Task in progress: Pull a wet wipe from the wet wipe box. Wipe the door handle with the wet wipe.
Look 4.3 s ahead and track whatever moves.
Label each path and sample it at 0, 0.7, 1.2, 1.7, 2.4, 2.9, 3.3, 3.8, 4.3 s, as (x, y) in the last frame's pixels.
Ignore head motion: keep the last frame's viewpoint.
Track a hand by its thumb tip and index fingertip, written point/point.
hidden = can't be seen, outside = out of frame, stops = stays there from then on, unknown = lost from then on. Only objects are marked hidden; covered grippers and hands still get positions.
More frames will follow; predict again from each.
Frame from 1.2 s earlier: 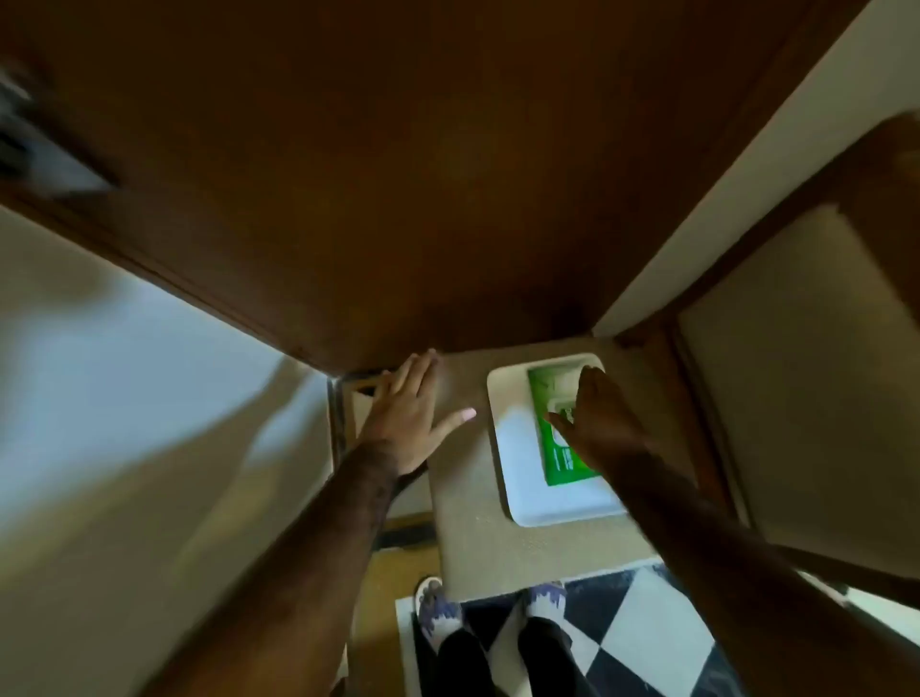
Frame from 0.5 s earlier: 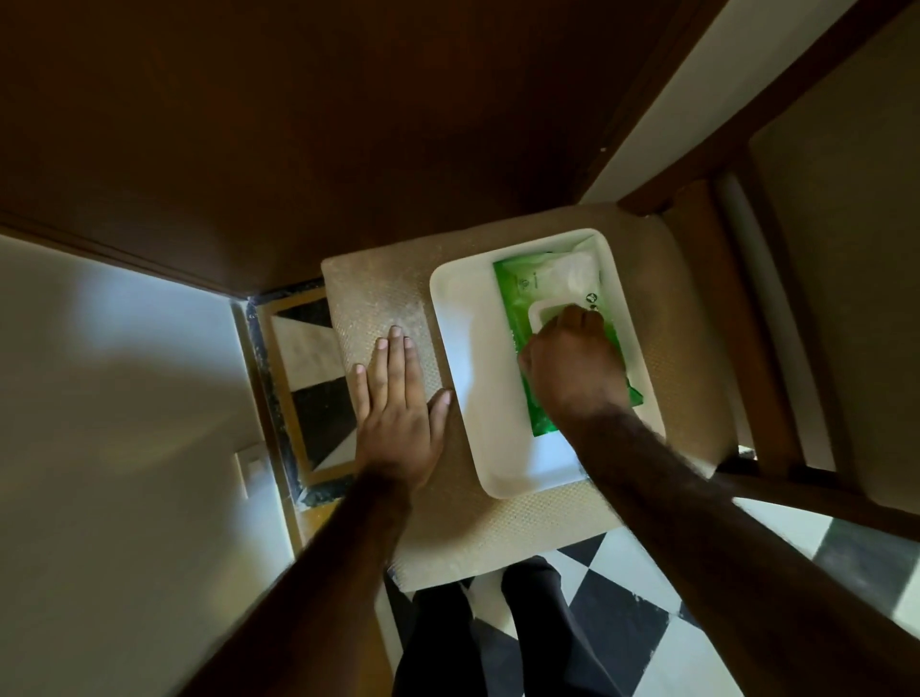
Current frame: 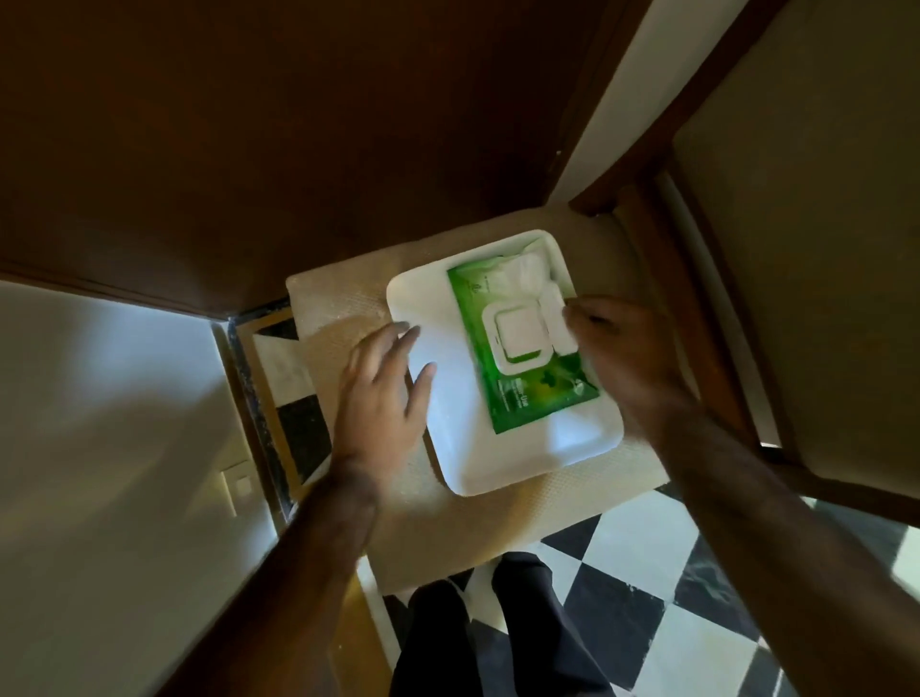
white wet wipe: hidden (525, 319) (455, 316) (352, 260) hidden hidden hidden hidden hidden
green wet wipe pack with flip lid: (520, 335) (543, 340) (525, 344) hidden hidden hidden hidden hidden hidden
left hand: (428, 362)/(411, 328) (521, 327)/(512, 314) (452, 321)/(427, 319) (341, 285)/(345, 266) unknown
right hand: (566, 310)/(551, 320) (586, 302)/(568, 323) (519, 379)/(520, 346) (374, 270)/(359, 274) unknown

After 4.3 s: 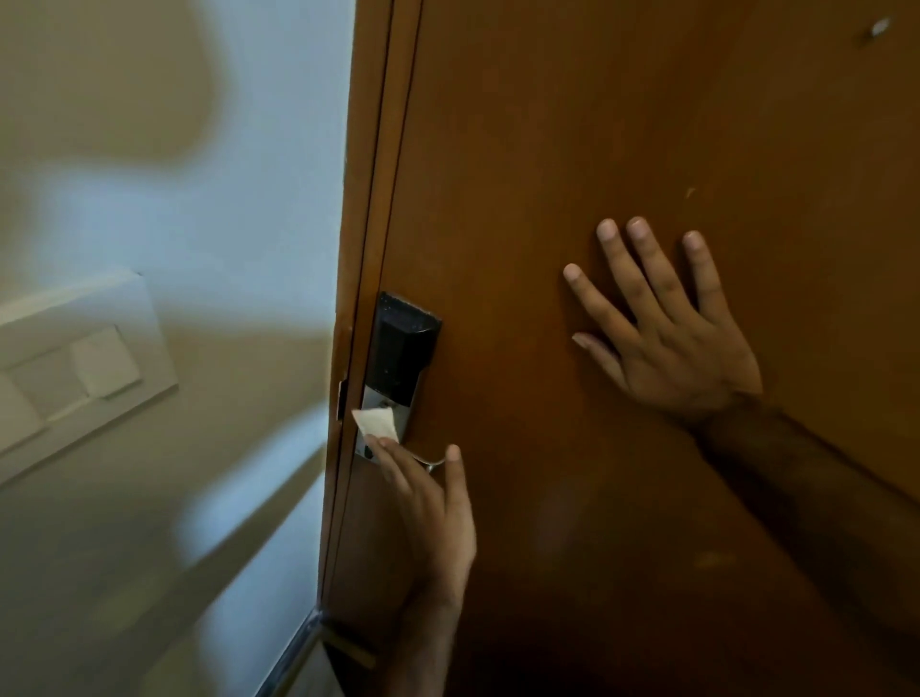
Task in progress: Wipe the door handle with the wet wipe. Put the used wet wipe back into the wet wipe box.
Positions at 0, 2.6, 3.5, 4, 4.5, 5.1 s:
white wet wipe: (377, 425) (374, 435) (431, 477) (423, 519) (464, 561) outside
left hand: (451, 441)/(374, 425) (429, 443)/(380, 435) (442, 473)/(415, 469) (420, 524)/(410, 509) (430, 549)/(448, 526) outside/(464, 671)
right hand: (586, 328)/(587, 250) (581, 344)/(587, 254) (582, 340)/(586, 252) (520, 423)/(519, 367) (482, 541)/(476, 534) outside/(483, 692)

